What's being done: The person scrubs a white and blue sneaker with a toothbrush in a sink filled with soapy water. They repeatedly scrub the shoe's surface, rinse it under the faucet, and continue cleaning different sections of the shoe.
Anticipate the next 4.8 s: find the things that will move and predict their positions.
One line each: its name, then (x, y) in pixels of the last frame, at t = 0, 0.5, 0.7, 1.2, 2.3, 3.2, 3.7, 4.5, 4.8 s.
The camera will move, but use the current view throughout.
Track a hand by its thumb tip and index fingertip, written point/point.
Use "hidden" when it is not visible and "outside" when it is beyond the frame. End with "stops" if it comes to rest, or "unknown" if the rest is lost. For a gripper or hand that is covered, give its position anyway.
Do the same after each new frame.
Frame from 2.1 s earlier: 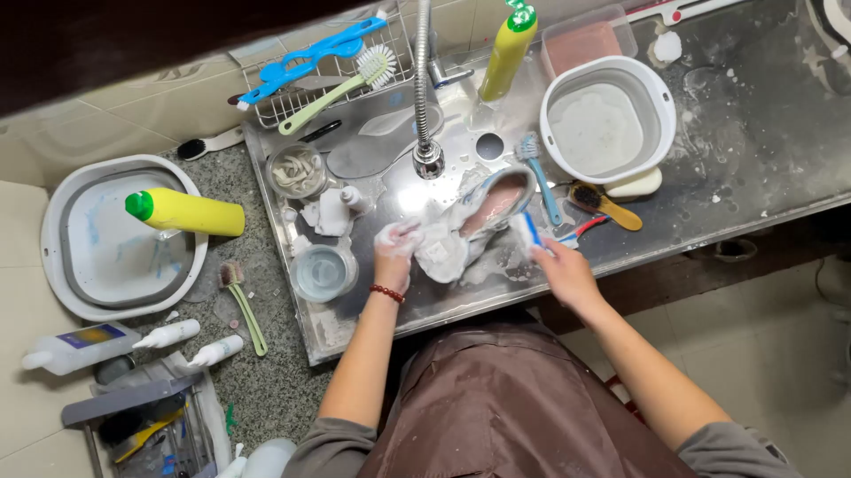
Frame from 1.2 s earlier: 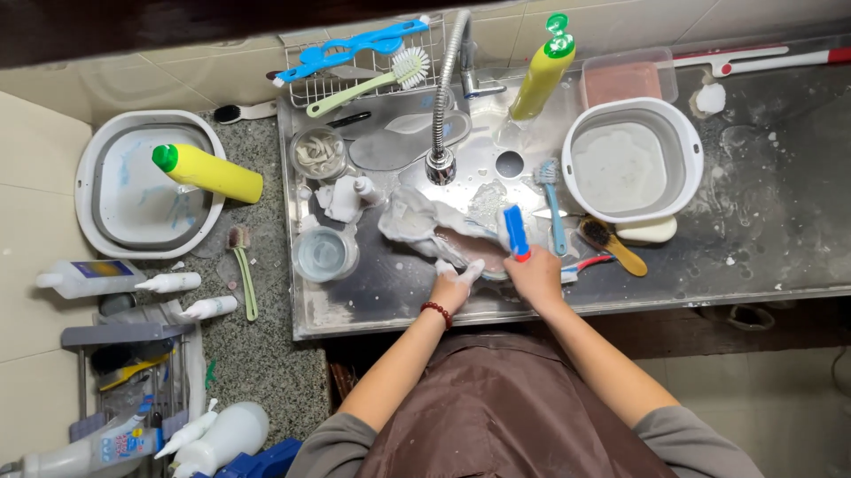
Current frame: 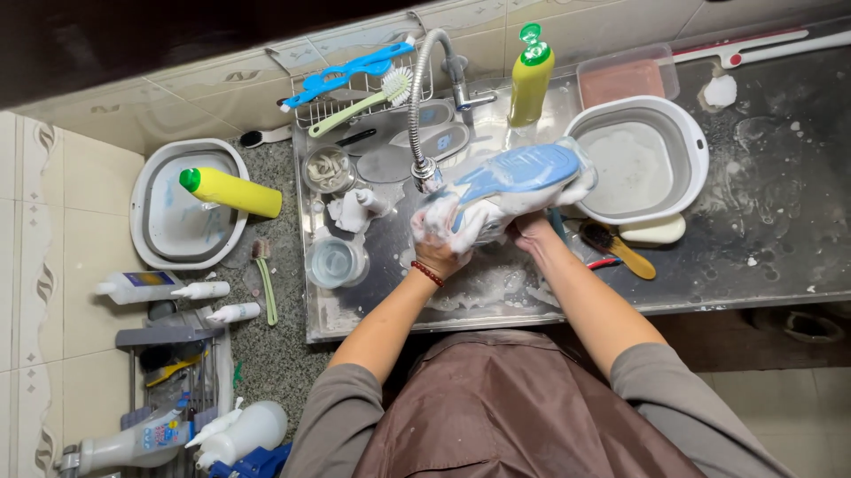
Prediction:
white and blue sneaker: (508, 186) (449, 206) (450, 207) (463, 201) (457, 211) (456, 212) (450, 204) stops
blue and red scrub brush: (504, 235) (505, 236) (472, 248) (464, 252) (477, 245) (472, 251) (475, 248) (468, 255) (462, 253)
left hand: (468, 229)/(482, 210) (443, 244)/(417, 216) (445, 250)/(430, 217) (454, 246)/(438, 241) (449, 250)/(421, 231) (453, 250)/(429, 227) (448, 247)/(430, 243) (448, 249)/(427, 228) (443, 250)/(424, 229)
right hand: (508, 193)/(501, 187) (505, 253)/(518, 249) (478, 268)/(479, 239) (461, 265)/(467, 255) (474, 255)/(478, 246) (468, 257)/(470, 248) (486, 263)/(481, 251) (474, 260)/(478, 248) (469, 261)/(477, 251)

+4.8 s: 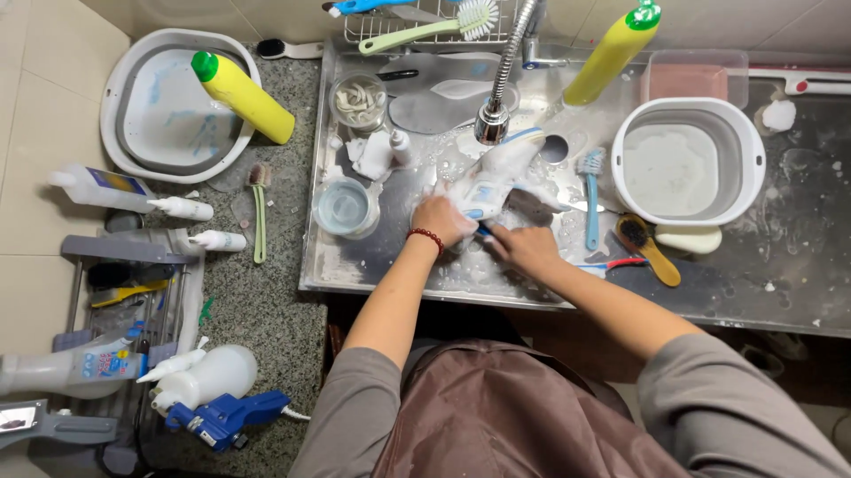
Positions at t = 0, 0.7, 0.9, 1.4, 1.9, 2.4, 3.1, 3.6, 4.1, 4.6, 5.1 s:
blue and red scrub brush: (484, 231) (506, 237) (515, 233) (500, 233) (486, 232) (504, 219) (506, 217) (508, 213) (511, 208) (500, 237) (501, 225)
left hand: (471, 223)/(453, 197) (469, 213)/(447, 185) (473, 215)/(459, 191) (474, 226)/(458, 204) (472, 223)/(459, 195) (474, 219)/(460, 193) (478, 218)/(458, 212) (482, 227)/(455, 189) (481, 230)/(457, 202) (480, 224)/(456, 216) (482, 230)/(464, 199)
right hand: (491, 241)/(499, 233) (519, 254)/(525, 242) (530, 253)/(530, 227) (497, 231)/(501, 221) (491, 245)/(500, 235) (492, 232)/(502, 227) (503, 227)/(506, 224) (509, 208)/(513, 212) (505, 219)/(513, 210) (505, 251)/(504, 229) (504, 240)/(513, 237)

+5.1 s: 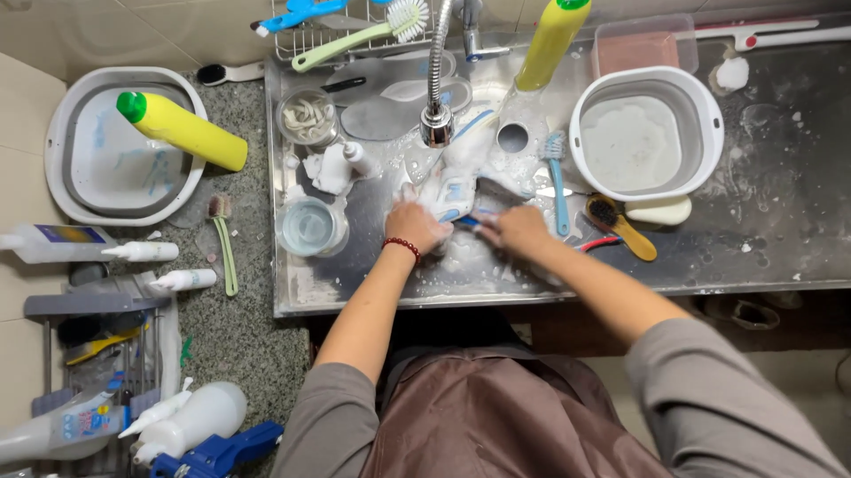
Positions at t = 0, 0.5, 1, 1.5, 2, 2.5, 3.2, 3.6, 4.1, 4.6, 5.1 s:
blue and red scrub brush: (472, 220) (477, 222) (462, 239) (461, 228) (470, 222) (449, 250) (454, 245) (451, 233) (462, 229) (468, 218) (462, 222)
left hand: (451, 230)/(429, 201) (451, 226)/(435, 176) (449, 224)/(428, 187) (450, 225)/(426, 187) (446, 224)/(418, 205) (448, 222)/(420, 183) (443, 217)/(424, 168) (444, 222)/(429, 173) (442, 223)/(416, 209) stops
right hand: (476, 235)/(486, 230) (476, 228)/(485, 220) (468, 253)/(455, 231) (455, 245)/(459, 237) (468, 244)/(462, 221) (452, 249)/(454, 233) (450, 244)/(452, 228) (445, 250)/(450, 242) (470, 239)/(459, 223) (468, 239)/(463, 224) (464, 236)/(470, 229)

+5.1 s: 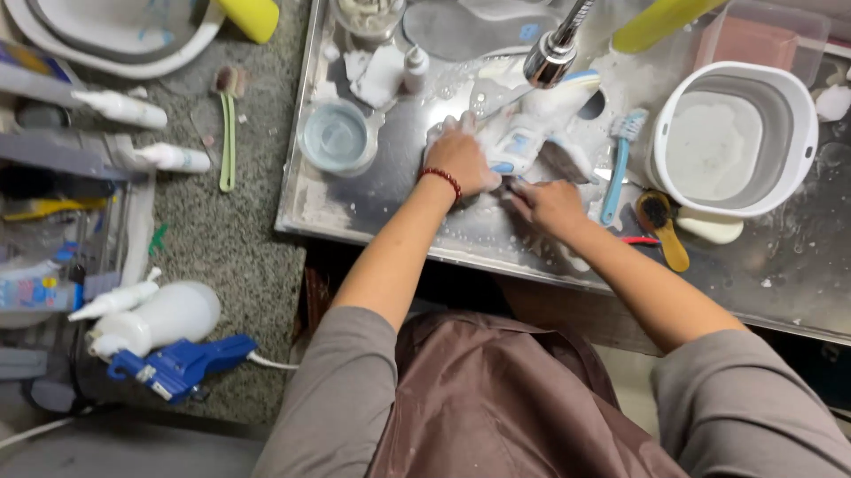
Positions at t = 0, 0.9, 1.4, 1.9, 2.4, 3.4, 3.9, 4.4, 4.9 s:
blue and red scrub brush: (509, 186) (512, 193) (491, 204) (481, 227) (495, 206) (528, 190) (511, 209) (493, 205) (509, 192)
left hand: (493, 179)/(474, 153) (486, 183)/(468, 150) (494, 189)/(495, 130) (489, 190)/(494, 135) (500, 185)/(476, 138) (499, 184)/(474, 169) (502, 187)/(477, 160) (508, 183)/(481, 160) (506, 189)/(509, 127)
right hand: (508, 201)/(515, 196) (515, 204)/(517, 193) (494, 212)/(498, 210) (478, 233)/(480, 221) (499, 223)/(503, 217) (528, 214)/(536, 188) (513, 229)/(519, 201) (494, 211)/(499, 208) (498, 206)/(503, 202)

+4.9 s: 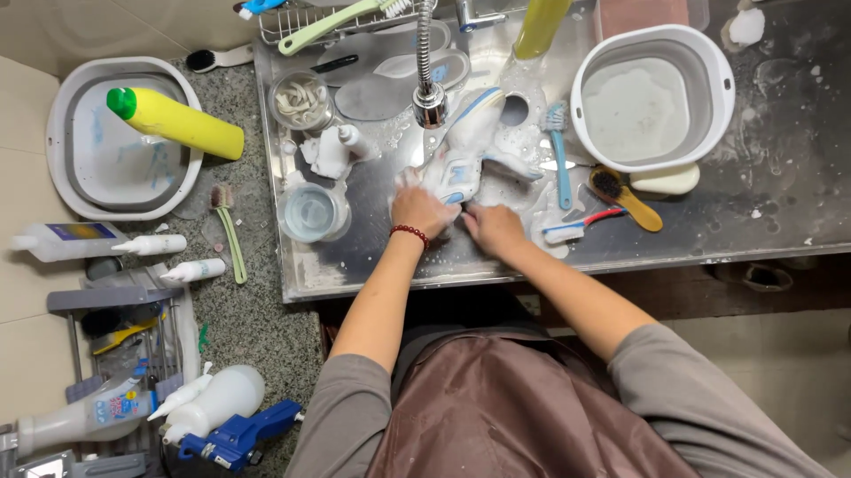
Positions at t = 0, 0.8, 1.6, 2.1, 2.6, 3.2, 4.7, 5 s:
white and blue sneaker: (464, 150) (473, 171) (475, 167) (475, 160) (475, 175) (470, 166) (448, 200) (433, 196)
blue and red scrub brush: (468, 210) (445, 240) (456, 229) (452, 235) (446, 239) (459, 241) (506, 218) (484, 213)
left hand: (456, 211)/(439, 157) (448, 217)/(444, 164) (455, 213)/(450, 162) (451, 215)/(438, 176) (451, 219)/(441, 172) (448, 208)/(419, 167) (447, 236)/(452, 231) (450, 236)/(443, 221)
right hand: (462, 226)/(467, 220) (448, 235)/(450, 239) (452, 239)/(456, 231) (458, 231)/(455, 244) (444, 244)/(451, 242) (454, 251)/(455, 238) (483, 245)/(487, 249) (488, 233)/(493, 225)

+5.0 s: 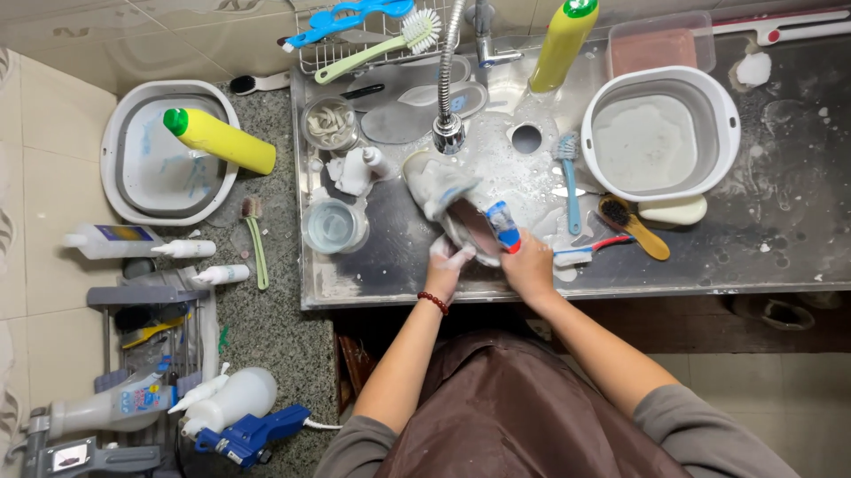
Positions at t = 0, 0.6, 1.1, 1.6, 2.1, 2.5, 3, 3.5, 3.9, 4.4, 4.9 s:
white and blue sneaker: (455, 210) (445, 236) (455, 233) (471, 223) (450, 200) (448, 200) (451, 207) (451, 208) (456, 207) (462, 213) (458, 216)
blue and red scrub brush: (504, 228) (479, 257) (542, 237) (652, 137) (691, 126) (493, 231) (477, 219) (476, 223) (483, 234) (481, 229) (476, 216)
left hand: (470, 249)/(464, 234) (436, 264)/(446, 211) (437, 227)/(439, 227) (483, 248)/(474, 206) (455, 220)/(455, 167) (458, 227)/(454, 164) (458, 233)/(458, 167) (461, 233)/(454, 175) (469, 232)/(457, 167) (470, 238)/(469, 172) (470, 241)/(452, 200)
right hand: (507, 248)/(513, 241) (500, 233)/(501, 235) (538, 259)/(551, 249) (671, 157)/(677, 133) (693, 147)/(706, 130) (507, 237)/(506, 218) (473, 237)/(474, 214) (477, 232)/(473, 222) (472, 249)/(472, 225) (477, 247)/(479, 231) (469, 229)/(470, 225)

